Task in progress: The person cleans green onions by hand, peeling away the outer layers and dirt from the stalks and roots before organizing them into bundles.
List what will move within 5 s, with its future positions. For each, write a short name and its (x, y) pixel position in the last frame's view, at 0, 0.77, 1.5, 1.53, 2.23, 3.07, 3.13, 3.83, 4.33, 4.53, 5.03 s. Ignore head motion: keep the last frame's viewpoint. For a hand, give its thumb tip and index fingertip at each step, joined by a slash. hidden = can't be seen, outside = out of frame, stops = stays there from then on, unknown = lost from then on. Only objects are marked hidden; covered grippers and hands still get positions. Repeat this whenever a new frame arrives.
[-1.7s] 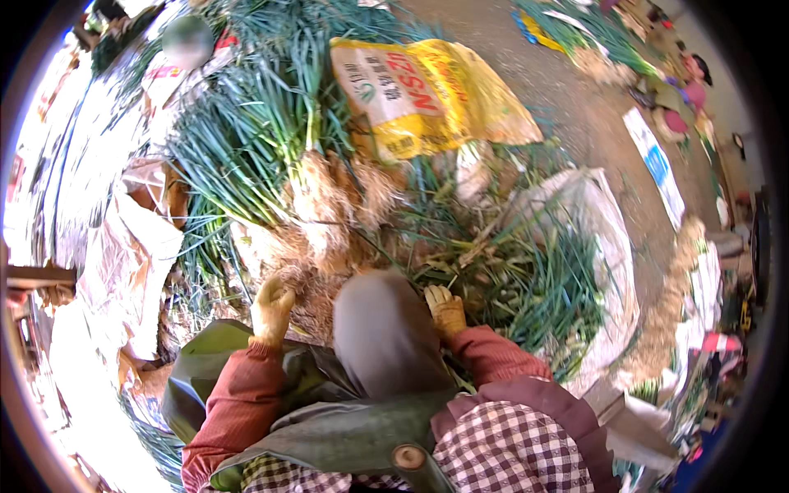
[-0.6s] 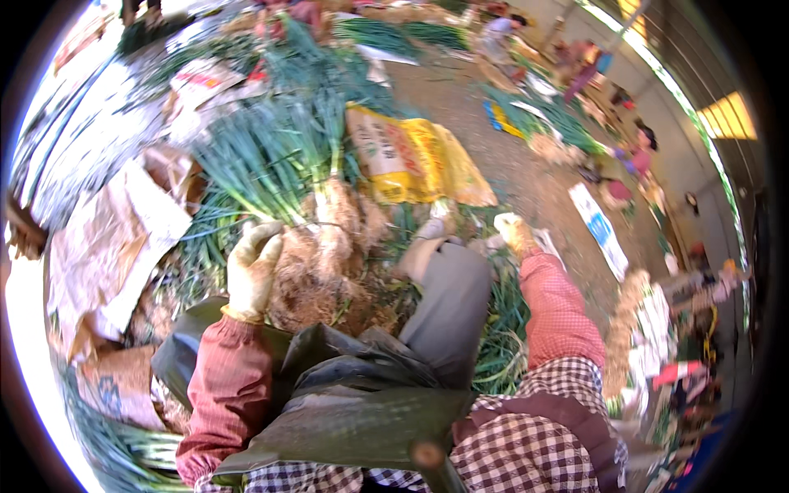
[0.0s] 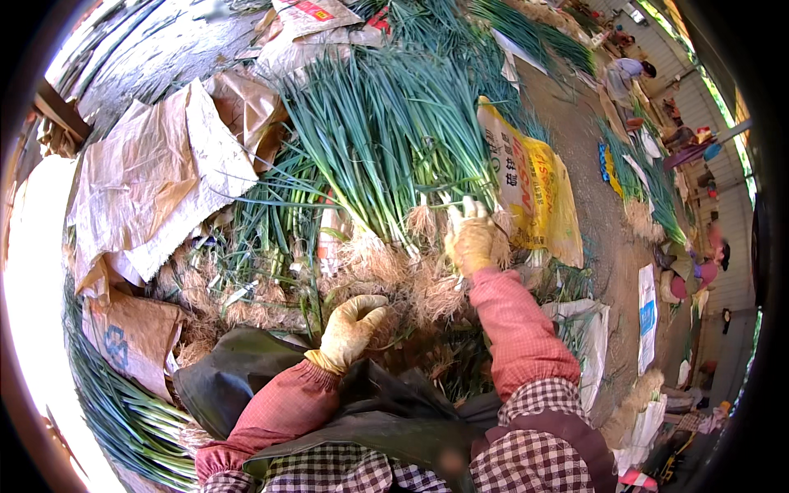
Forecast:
bunch of green onions: hidden (431, 233) (381, 223) (386, 224) (369, 233) (355, 237) (358, 240) (323, 224) (359, 235) (354, 236) (342, 220)
left hand: (382, 311)/(384, 304) (378, 298)/(380, 297) (374, 303)/(389, 312) (378, 306)/(393, 314) (367, 308)/(370, 313) (353, 311)/(362, 321) (359, 318)/(367, 328) (355, 299)/(364, 298) (397, 315)/(394, 311) (392, 316)/(399, 306) (372, 301)/(381, 300)
right hand: (455, 230)/(459, 205) (387, 271)/(385, 276) (402, 288)/(385, 299) (397, 286)/(382, 297) (403, 336)/(412, 320) (379, 332)/(385, 334) (386, 347)/(394, 348) (377, 262)/(377, 263) (408, 270)/(402, 277) (437, 261)/(389, 272) (560, 264)/(551, 267)

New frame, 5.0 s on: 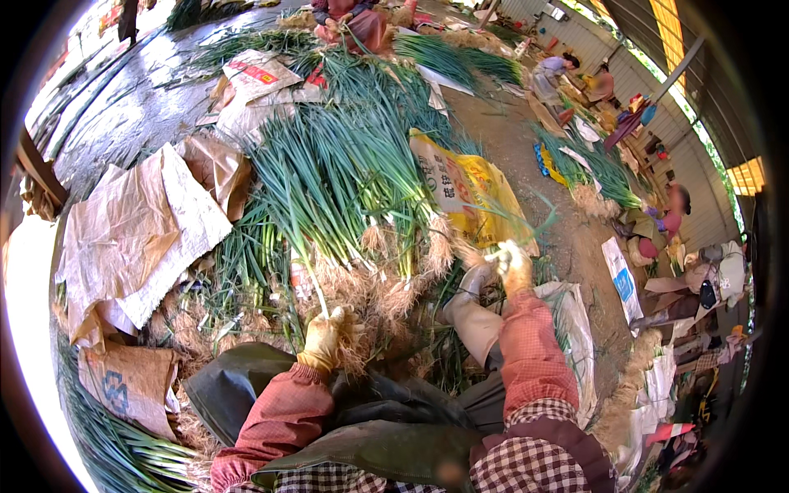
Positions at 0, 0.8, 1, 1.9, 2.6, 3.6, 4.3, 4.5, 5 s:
bunch of green onions: (303, 246) (302, 255) (306, 261) (305, 263) (308, 263) (283, 251) (290, 277) (317, 269) (297, 271)
left hand: (339, 309)/(348, 309) (332, 307)/(342, 309) (336, 308)/(341, 303) (343, 309)/(346, 307) (340, 321)/(335, 319) (310, 301)/(314, 307) (320, 313)/(325, 319) (335, 313)/(341, 327) (318, 312)/(329, 323)
right hand: (498, 247)/(491, 252) (371, 283)/(376, 274) (351, 324)/(355, 303) (371, 279)/(377, 277) (344, 287)/(339, 293) (390, 358)/(393, 350) (358, 363)/(365, 359) (369, 286)/(387, 284) (331, 346)/(335, 344)

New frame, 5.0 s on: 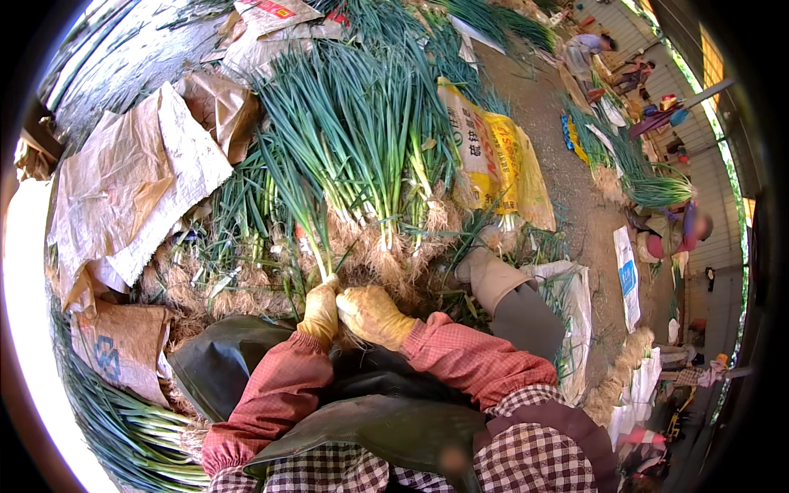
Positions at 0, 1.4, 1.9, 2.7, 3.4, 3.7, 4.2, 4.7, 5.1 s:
bunch of green onions: (311, 222) (346, 230) (336, 224) (351, 232) (316, 228) (346, 229) (343, 223) (338, 222) (327, 223)
left hand: (330, 268)/(341, 281) (361, 282)/(360, 278) (362, 280)/(358, 275) (373, 305)/(373, 310) (347, 272)/(350, 273) (368, 285)/(367, 281) (367, 281)/(362, 269) (363, 292)/(358, 270) (361, 282)/(355, 270)
right hand: (342, 311)/(347, 307) (396, 313)/(400, 309) (360, 276)/(362, 278) (375, 273)/(372, 274) (372, 261)/(378, 259) (370, 260)/(369, 263) (395, 227)/(399, 233) (362, 265)/(366, 262) (439, 213)/(425, 215)

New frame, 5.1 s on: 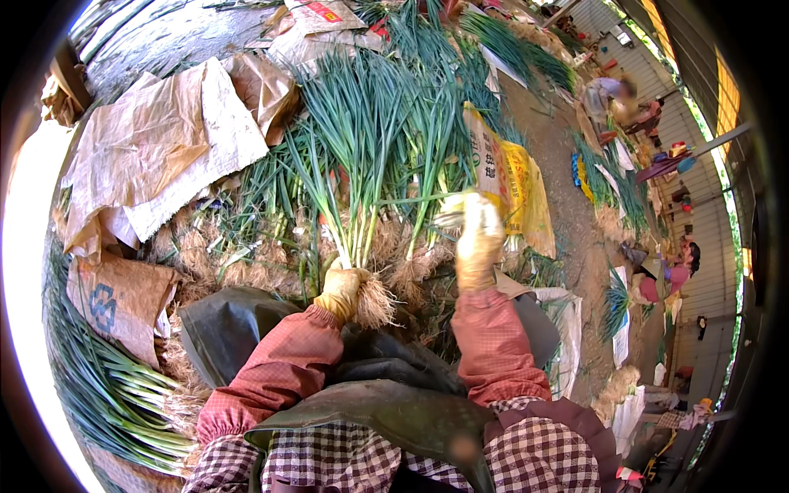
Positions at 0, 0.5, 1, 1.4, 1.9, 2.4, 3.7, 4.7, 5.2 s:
bunch of green onions: (349, 212) (348, 205) (356, 204) (359, 190) (364, 196) (344, 180) (357, 217) (353, 211) (332, 208)
single green onion: hidden hidden hidden hidden hidden hidden (442, 178) (446, 175) (410, 196)
left hand: (373, 271)/(368, 260) (367, 275)/(364, 263) (378, 282)/(375, 276) (381, 287)/(377, 280) (384, 283)/(385, 286) (366, 244)/(367, 245) (378, 287)/(375, 283) (380, 276)/(378, 276) (364, 269)/(365, 272)
right hand: (458, 209)/(445, 210) (376, 214)/(372, 219) (383, 300)/(388, 297) (393, 304)/(395, 297) (395, 246)/(391, 253) (393, 306)/(390, 311) (380, 246)/(377, 251) (444, 214)/(451, 213) (385, 263)/(383, 268)

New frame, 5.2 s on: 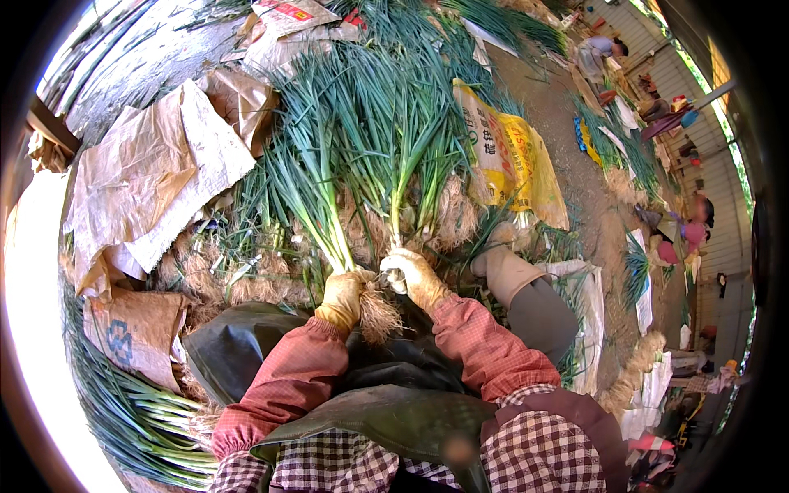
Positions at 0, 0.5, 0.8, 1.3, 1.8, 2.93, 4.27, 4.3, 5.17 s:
bunch of green onions: (324, 212) (320, 218) (326, 219) (316, 218) (330, 223) (325, 226) (368, 171) (373, 166) (341, 188)
single green onion: (398, 191) (396, 186) (389, 199) (379, 211) hidden hidden hidden hidden hidden
left hand: (366, 270)/(367, 272) (378, 270)/(375, 273) (369, 270)/(370, 272) (363, 260)/(372, 257) (363, 272)/(369, 269) (375, 277)/(382, 276) (398, 274)/(408, 277) (401, 283)/(411, 287) (374, 261)/(378, 262)
right hand: (386, 262)/(385, 267) (393, 224)/(411, 219) (372, 236)/(371, 238) (440, 237)/(453, 228) (382, 257)/(379, 257) (388, 271)/(380, 267) (372, 204)/(358, 202) (380, 197)/(368, 197) (376, 279)/(356, 288)

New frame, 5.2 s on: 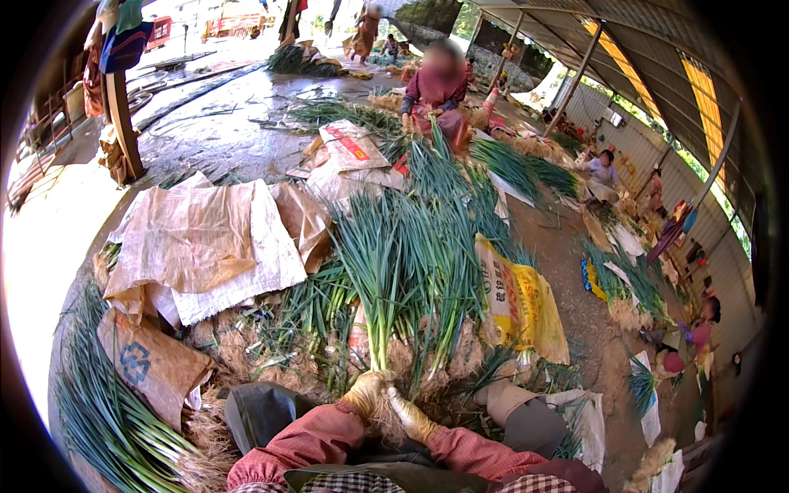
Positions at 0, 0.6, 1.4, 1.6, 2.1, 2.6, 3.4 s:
bunch of green onions: (376, 314) (355, 333) (351, 332) (348, 332) (346, 328) (375, 328) (381, 323)
left hand: (393, 377)/(396, 378) (384, 397)/(385, 398) (378, 403)/(382, 399) (373, 403)/(376, 402) (377, 405)/(374, 405) (385, 399)/(390, 397) (387, 405)/(391, 395)
right hand: (393, 390)/(373, 396) (415, 438)/(421, 439) (411, 444)/(417, 442) (407, 441)/(413, 443) (408, 440)/(412, 442) (410, 444)/(414, 445) (408, 450)/(409, 449)

